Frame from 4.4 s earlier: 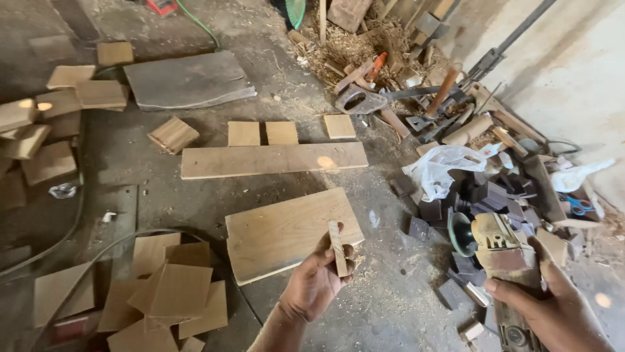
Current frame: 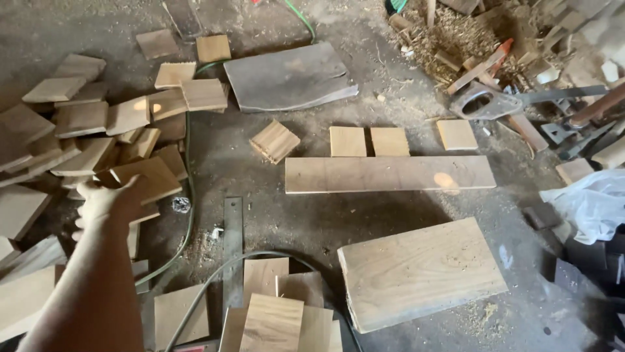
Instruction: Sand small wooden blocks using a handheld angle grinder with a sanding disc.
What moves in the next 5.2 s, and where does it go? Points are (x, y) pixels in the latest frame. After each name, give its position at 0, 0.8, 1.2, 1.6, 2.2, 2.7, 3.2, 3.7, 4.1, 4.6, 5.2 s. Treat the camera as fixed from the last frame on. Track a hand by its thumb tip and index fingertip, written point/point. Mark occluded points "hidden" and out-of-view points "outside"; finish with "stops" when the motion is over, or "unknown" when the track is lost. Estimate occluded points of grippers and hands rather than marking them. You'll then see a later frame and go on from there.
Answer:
angle grinder with sanding disc: hidden hidden hidden outside outside outside outside outside (583, 303) (560, 300) (538, 305)
small stack of square wooden blocks: (145, 184) (416, 265) (416, 298) outside (483, 351) (468, 346) stops
pale square wooden block: hidden hidden hidden hidden hidden outside (468, 276) (478, 280) (476, 278) (474, 278) (466, 280)
left hand: (144, 180)/(97, 187) (430, 275)/(400, 239) (440, 302)/(412, 273) outside outside/(495, 318) outside/(514, 333) (456, 286)/(456, 268) (458, 285)/(463, 271) (455, 282)/(451, 278) stops

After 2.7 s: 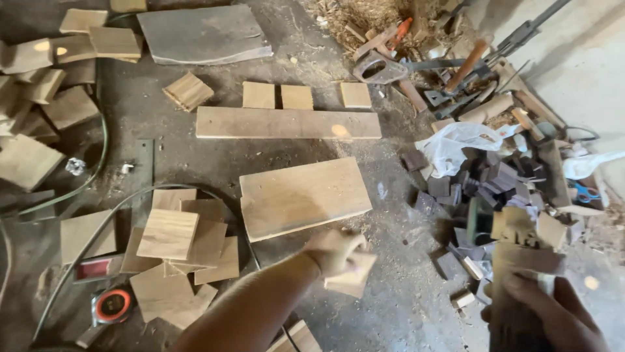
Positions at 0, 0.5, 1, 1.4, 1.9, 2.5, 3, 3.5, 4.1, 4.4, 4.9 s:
angle grinder with sanding disc: (520, 274) (472, 244) (399, 208) (385, 204) (372, 203) (353, 205) (363, 203) (363, 208) (349, 212) (378, 210) (362, 210)
pale square wooden block: (355, 264) (332, 204) (335, 204) (337, 205) (335, 205) (331, 207) (334, 206) (330, 204) (325, 205) (334, 203) (330, 207)
left hand: (356, 263)/(362, 245) (322, 212)/(326, 200) (321, 210)/(326, 199) (322, 210)/(321, 208) (322, 208)/(322, 204) stops
right hand: (520, 286)/(519, 271) (460, 278)/(485, 228) (378, 235)/(414, 182) (368, 230)/(404, 183) (357, 228)/(389, 181) (341, 232)/(366, 179) (348, 229)/(383, 174) (350, 237)/(380, 184) (339, 243)/(363, 185) (360, 238)/(395, 186) (348, 240)/(382, 184)

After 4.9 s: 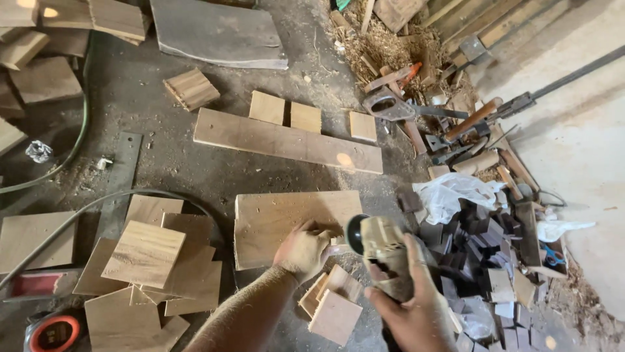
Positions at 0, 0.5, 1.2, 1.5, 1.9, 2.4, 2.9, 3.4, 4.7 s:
angle grinder with sanding disc: (389, 264) (398, 267) (449, 290) (446, 292) (426, 276) (410, 268) (385, 263) (398, 266) (425, 258)
pale square wooden block: (339, 244) (342, 242) (358, 239) (363, 240) (354, 243) (349, 244) (339, 243) (344, 242) (352, 230)
left hand: (332, 245)/(334, 238) (329, 242)/(327, 244) (346, 237)/(349, 233) (349, 241)/(351, 234) (339, 247)/(345, 232) (336, 247)/(337, 241) (337, 247)/(338, 239) (338, 244)/(339, 238) (342, 239)/(337, 232)
right hand: (371, 296)/(412, 238) (378, 295)/(419, 243) (429, 318)/(469, 269) (425, 320)/(466, 271) (405, 303)/(449, 255) (391, 292)/(434, 246) (367, 293)/(407, 239) (376, 291)/(421, 240) (400, 271)/(443, 229)

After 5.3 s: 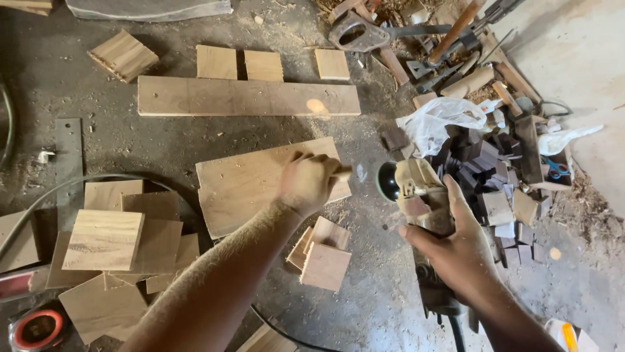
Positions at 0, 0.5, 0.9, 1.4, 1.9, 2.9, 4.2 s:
angle grinder with sanding disc: (425, 205) (398, 193) (384, 188) (356, 187) (373, 186) (370, 188) (416, 200)
pale square wooden block: (341, 173) (329, 179) (328, 182) (319, 183) (327, 183) (325, 183) (329, 178)
left hand: (338, 169)/(334, 173) (318, 187)/(320, 173) (322, 190)/(320, 177) (317, 190)/(316, 184) (318, 190)/(317, 184) (317, 190)/(316, 181) (314, 191)/(316, 169)
right hand: (403, 234)/(449, 178) (377, 224)/(426, 163) (359, 214)/(403, 157) (340, 220)/(376, 152) (353, 216)/(396, 154) (353, 219)/(394, 157) (395, 227)/(440, 172)

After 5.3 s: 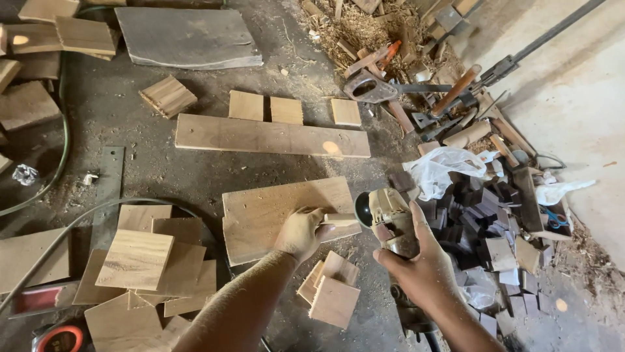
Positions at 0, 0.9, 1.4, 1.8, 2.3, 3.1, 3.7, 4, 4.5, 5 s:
angle grinder with sanding disc: (394, 232) (369, 228) (414, 236) (419, 237) (416, 229) (387, 226) (363, 234) (383, 231) (451, 236) (471, 249)
pale square wooden block: (339, 220) (330, 220) (343, 219) (353, 220) (323, 214) (324, 218) (313, 220) (322, 219) (324, 206) (322, 219)
left hand: (330, 227)/(332, 214) (327, 227)/(327, 222) (328, 226)/(331, 215) (344, 218)/(354, 213) (321, 223)/(320, 206) (323, 226)/(322, 218) (322, 228)/(323, 223) (321, 227)/(320, 220) (331, 226)/(314, 189) (315, 222)/(311, 195)
right hand: (379, 257)/(419, 205) (354, 255)/(393, 197) (396, 262)/(436, 211) (404, 263)/(441, 215) (401, 256)/(435, 204) (377, 257)/(407, 198) (355, 269)/(382, 203) (373, 263)/(403, 197) (432, 263)/(470, 207) (457, 272)/(484, 222)

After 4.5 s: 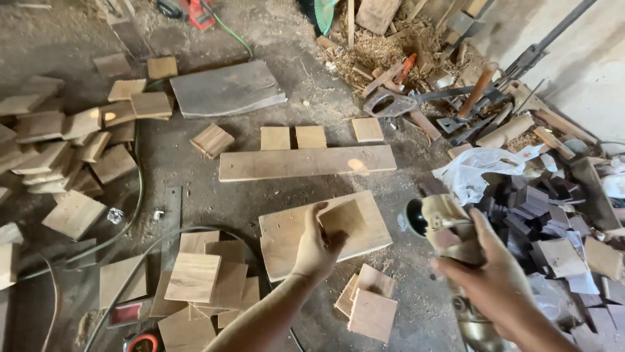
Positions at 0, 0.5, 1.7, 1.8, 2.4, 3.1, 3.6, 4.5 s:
angle grinder with sanding disc: (454, 240) (481, 253) (486, 262) (487, 262) (459, 247) (388, 222) (377, 222) (377, 224)
pale square wooden block: (342, 221) (335, 233) (184, 281) stops
pinkish square wooden block: (372, 316) (372, 316) (372, 316) (373, 323) (351, 222) (354, 228) stops
left hand: (345, 239)/(326, 206) (323, 235)/(318, 211) (366, 333)/(370, 288) (364, 330)/(364, 289) (340, 228)/(338, 219) (337, 235)/(339, 228) (337, 234)/(341, 226) (336, 235)/(337, 232)
right hand: (434, 268)/(475, 209) (466, 277)/(496, 224) (476, 294)/(482, 253) (478, 295)/(488, 248) (442, 279)/(456, 228) (377, 253)/(407, 198) (365, 252)/(393, 193) (367, 255)/(390, 196)

